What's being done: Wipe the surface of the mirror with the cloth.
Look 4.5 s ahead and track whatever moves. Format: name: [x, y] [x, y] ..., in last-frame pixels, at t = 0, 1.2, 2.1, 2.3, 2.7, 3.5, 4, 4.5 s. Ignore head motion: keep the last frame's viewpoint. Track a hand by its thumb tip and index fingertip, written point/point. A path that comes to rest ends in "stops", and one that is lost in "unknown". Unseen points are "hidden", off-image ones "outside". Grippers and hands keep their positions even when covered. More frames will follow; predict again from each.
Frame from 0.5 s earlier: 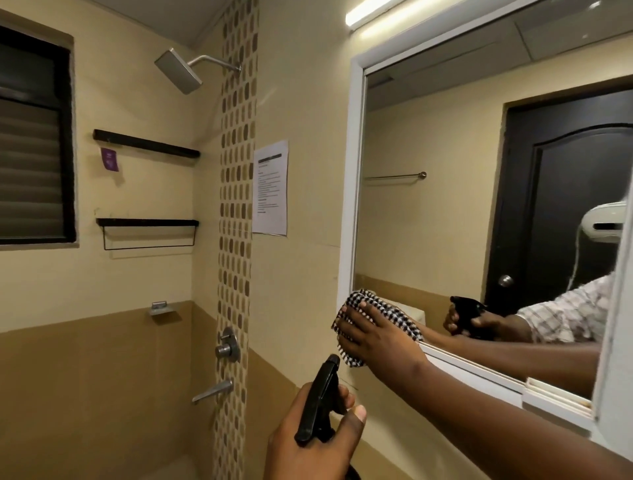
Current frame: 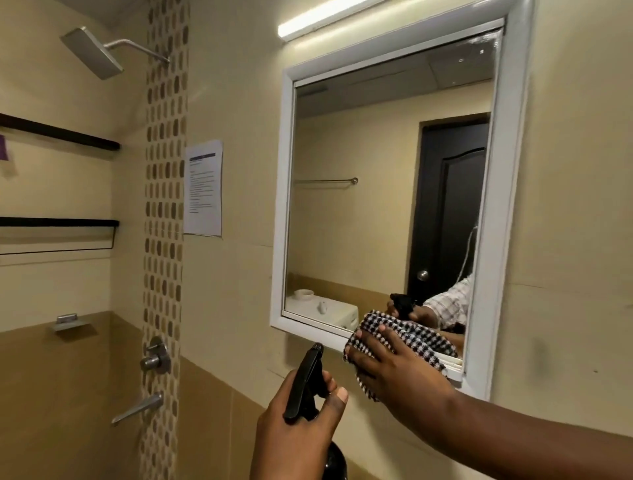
black spray bottle: [315, 421] [396, 426] [392, 450] [367, 438] [366, 438] [376, 439] [373, 425] [377, 436]
black and white checkered cloth: [398, 348] [531, 406] [438, 359] [438, 364] [454, 375] [507, 378] [495, 214] [474, 417]
left hand: [343, 388]/[336, 380] [429, 396]/[421, 391] [415, 399]/[412, 400] [389, 386]/[382, 388] [385, 383]/[381, 384] [398, 387]/[391, 387] [399, 384]/[392, 381] [404, 388]/[397, 383]
right hand: [378, 384]/[345, 354] [557, 440]/[518, 391] [469, 416]/[440, 349] [443, 387]/[418, 349] [468, 403]/[430, 367] [541, 408]/[498, 365] [544, 225]/[491, 201] [526, 461]/[469, 399]

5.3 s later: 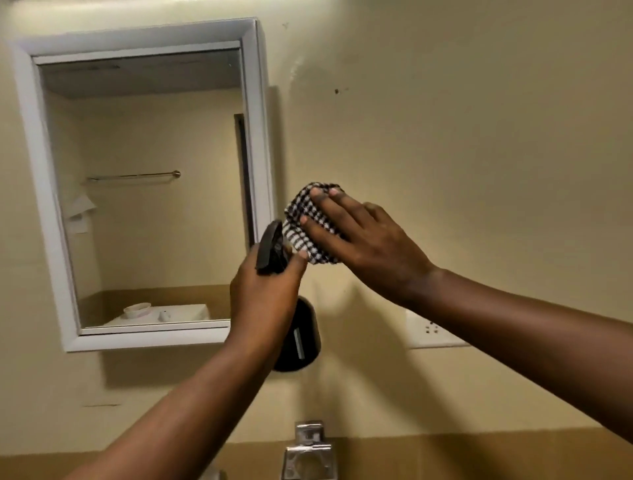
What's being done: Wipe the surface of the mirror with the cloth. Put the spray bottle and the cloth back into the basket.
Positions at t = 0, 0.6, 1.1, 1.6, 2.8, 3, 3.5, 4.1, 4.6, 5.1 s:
black spray bottle: [289, 307] [516, 234] outside hidden hidden hidden hidden hidden hidden hidden
black and white checkered cloth: [315, 223] outside hidden hidden hidden hidden hidden hidden hidden hidden
left hand: [304, 244]/[299, 232] [525, 184]/[499, 172] outside unknown
right hand: [348, 232]/[314, 212] outside unknown

